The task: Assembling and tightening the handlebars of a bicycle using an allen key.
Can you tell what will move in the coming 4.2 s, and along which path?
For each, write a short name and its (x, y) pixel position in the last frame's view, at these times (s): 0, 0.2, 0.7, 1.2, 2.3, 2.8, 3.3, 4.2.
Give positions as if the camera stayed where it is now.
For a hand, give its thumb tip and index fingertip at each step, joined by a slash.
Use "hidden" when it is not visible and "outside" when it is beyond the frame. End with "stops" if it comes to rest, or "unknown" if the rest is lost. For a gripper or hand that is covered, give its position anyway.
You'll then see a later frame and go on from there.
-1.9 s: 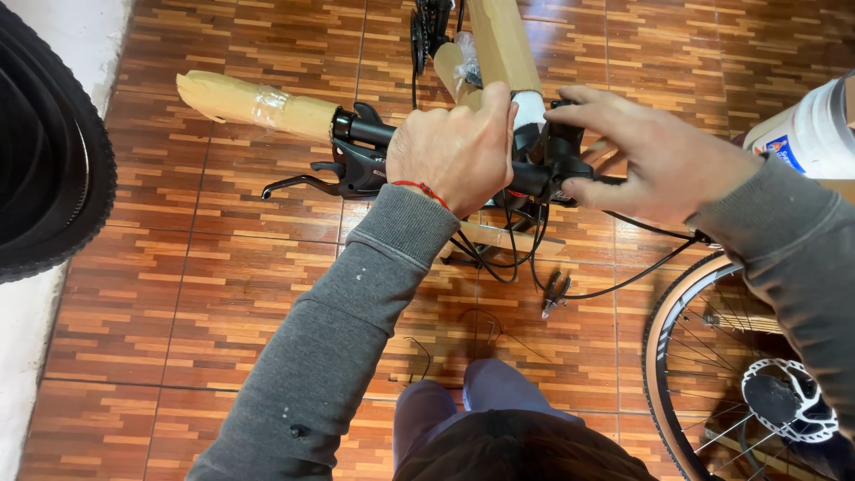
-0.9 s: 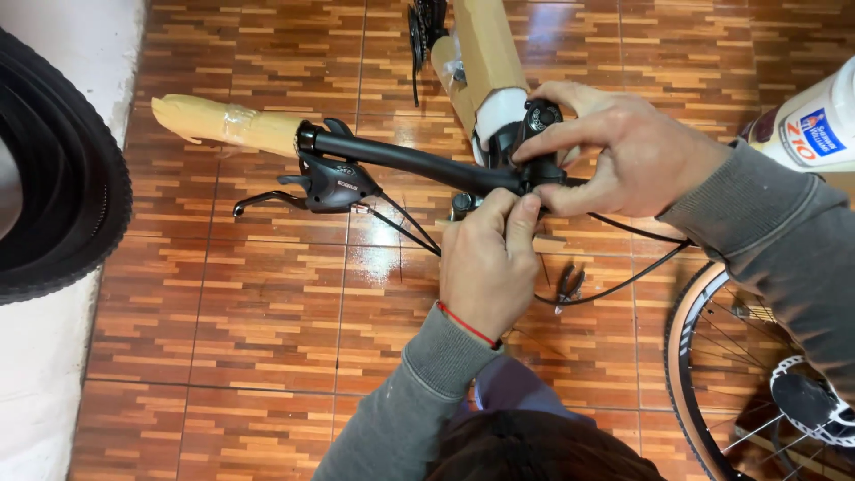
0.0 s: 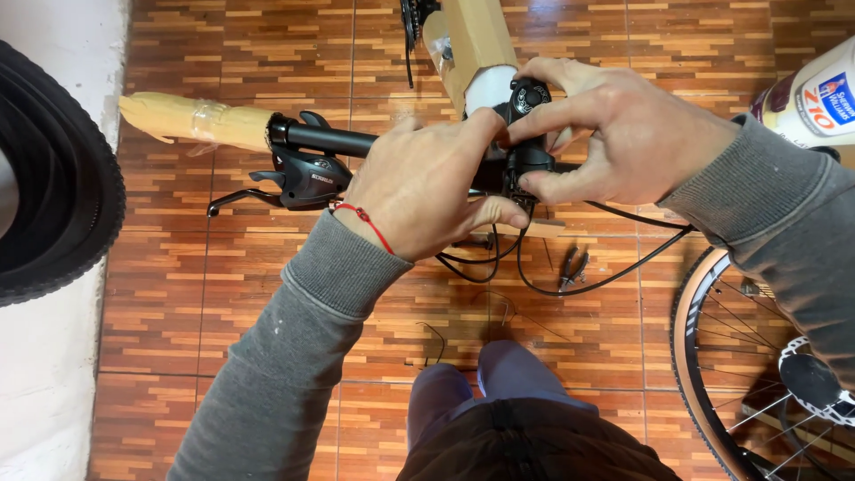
left hand: (527, 216)/(486, 142) (520, 207)/(476, 154) (516, 205)/(477, 155) (514, 204)/(476, 155) (504, 201)/(473, 160) (529, 187)/(498, 194) (515, 178)/(503, 182) (514, 189)/(506, 190)
right hand: (537, 185)/(513, 137) (535, 186)/(508, 141) (537, 213)/(569, 149) (543, 208)/(573, 169) (539, 211)/(534, 138) (538, 210)/(528, 139) (533, 209)/(530, 141) (534, 204)/(531, 138)

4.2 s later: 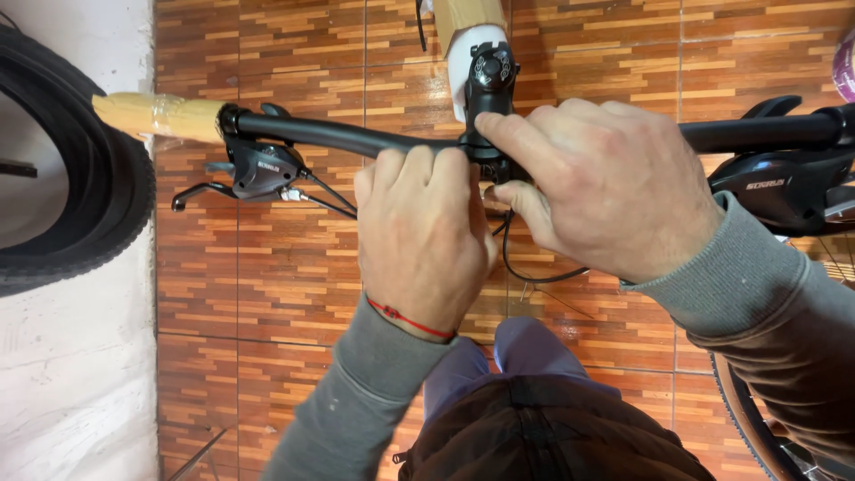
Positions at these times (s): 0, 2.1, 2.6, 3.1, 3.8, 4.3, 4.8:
black bicycle handlebar: (492, 155) hidden hidden hidden (492, 114) (495, 116) (488, 114)
metal allen key: hidden hidden hidden hidden (461, 211) (465, 173) (466, 178)
left hand: (470, 183)/(456, 186) (490, 311)/(484, 302) (474, 286)/(472, 285) (461, 290)/(450, 286) (457, 233)/(437, 238) (473, 189)/(453, 203) (473, 188)/(459, 207)

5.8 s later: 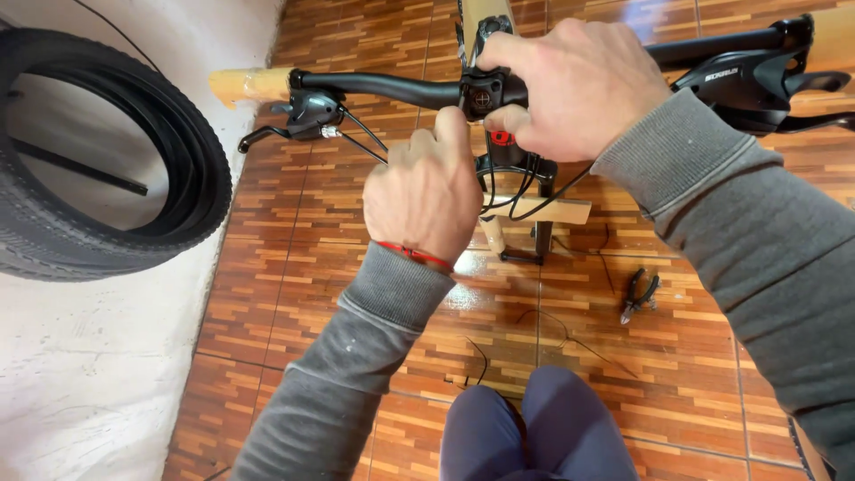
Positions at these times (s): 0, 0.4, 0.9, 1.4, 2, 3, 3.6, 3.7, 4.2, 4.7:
metal allen key: (461, 104) (448, 125) (447, 115) (446, 113) (445, 116) (443, 110) (450, 105) (446, 111) (444, 119) (451, 114)
left hand: (461, 136)/(445, 149) (461, 142)/(451, 165) (429, 134)/(443, 142) (457, 147)/(435, 143) (442, 146)/(435, 131) (454, 130)/(484, 153) (442, 126)/(463, 166) (443, 133)/(445, 150) (457, 133)/(460, 146) (441, 129)/(459, 153)
right hand: (498, 124)/(492, 67) (492, 119)/(486, 64) (487, 119)/(482, 68) (487, 119)/(481, 69) (485, 116)/(480, 62) (486, 106)/(482, 55) (489, 109)/(487, 56) stops

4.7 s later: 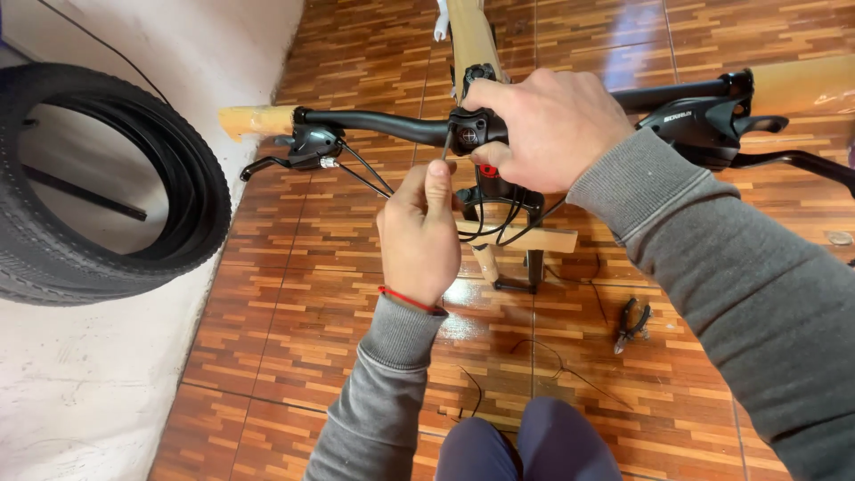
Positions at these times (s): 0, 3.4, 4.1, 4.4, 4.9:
black bicycle handlebar: (468, 131) hidden hidden (500, 157) (499, 179)
metal allen key: (446, 147) (325, 338) (380, 342) (405, 343) (450, 347)
left hand: (437, 161)/(453, 183) (317, 345)/(310, 350) (452, 416)/(442, 439) (461, 407)/(456, 414) (482, 318)/(475, 312)

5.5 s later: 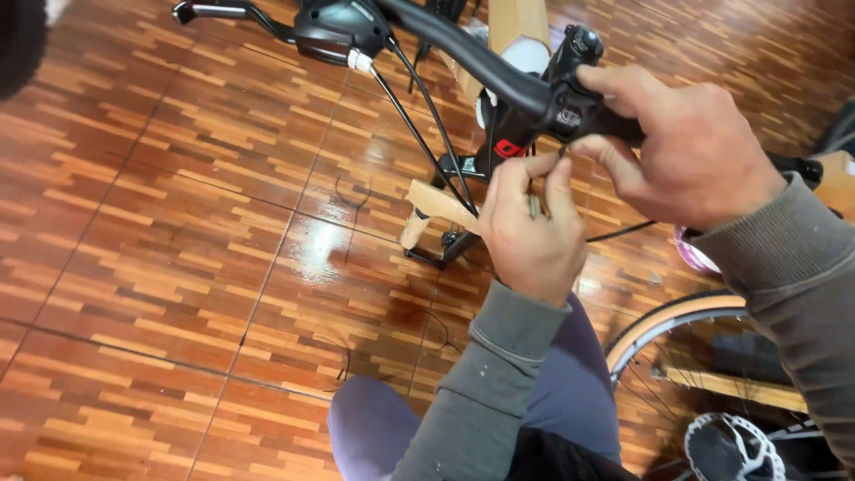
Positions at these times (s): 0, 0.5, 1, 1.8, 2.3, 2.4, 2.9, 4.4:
black bicycle handlebar: (569, 114) (593, 90) (597, 84) (598, 91) (608, 94) (610, 99) (617, 97) (585, 96)
metal allen key: (536, 204) (533, 176) (531, 149) (560, 164) (583, 176) (588, 179) (590, 160) (596, 158)
left hand: (559, 160)/(546, 162) (594, 135)/(579, 141) (592, 124)/(561, 133) (592, 172)/(568, 185) (612, 192)/(597, 187) (590, 184)/(575, 183) (574, 172)/(566, 178) (573, 184)/(567, 185)
right hand: (583, 152)/(588, 77) (613, 124)/(620, 53) (615, 116)/(622, 51) (621, 120)/(629, 54) (627, 129)/(630, 63) (629, 130)/(632, 62) (633, 133)/(636, 62) (613, 123)/(637, 110)

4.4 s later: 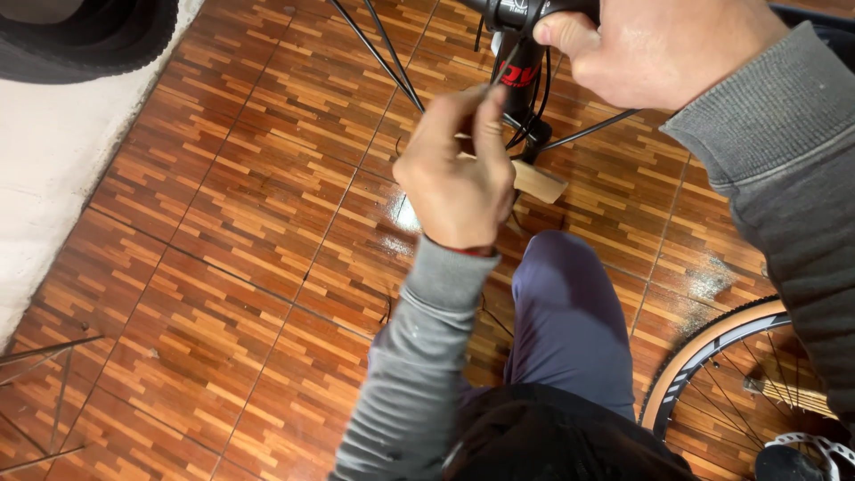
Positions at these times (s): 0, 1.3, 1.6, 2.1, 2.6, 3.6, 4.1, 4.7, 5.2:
black bicycle handlebar: (514, 8) (515, 23) (515, 26) (516, 26) (510, 24) (514, 27) (524, 25) (524, 23) (540, 25)
metal allen key: (502, 72) (500, 90) (512, 81) (507, 83) (511, 61) (509, 74) (526, 65) (514, 74) (520, 67)
left hand: (481, 103)/(474, 105) (476, 143)/(477, 86) (471, 135)/(494, 94) (474, 96)/(496, 141) (484, 107)/(481, 106) (486, 81)/(500, 125) (524, 89)/(511, 122) (492, 83)/(501, 144) (518, 84)/(516, 132)
right hand: (546, 34)/(589, 16) (569, 52)/(564, 36) (562, 48)/(564, 41) (562, 47)/(557, 42) (567, 52)/(550, 42) (561, 46)/(561, 39) (560, 47)/(577, 45) (554, 47)/(585, 26) (633, 201)/(637, 179)

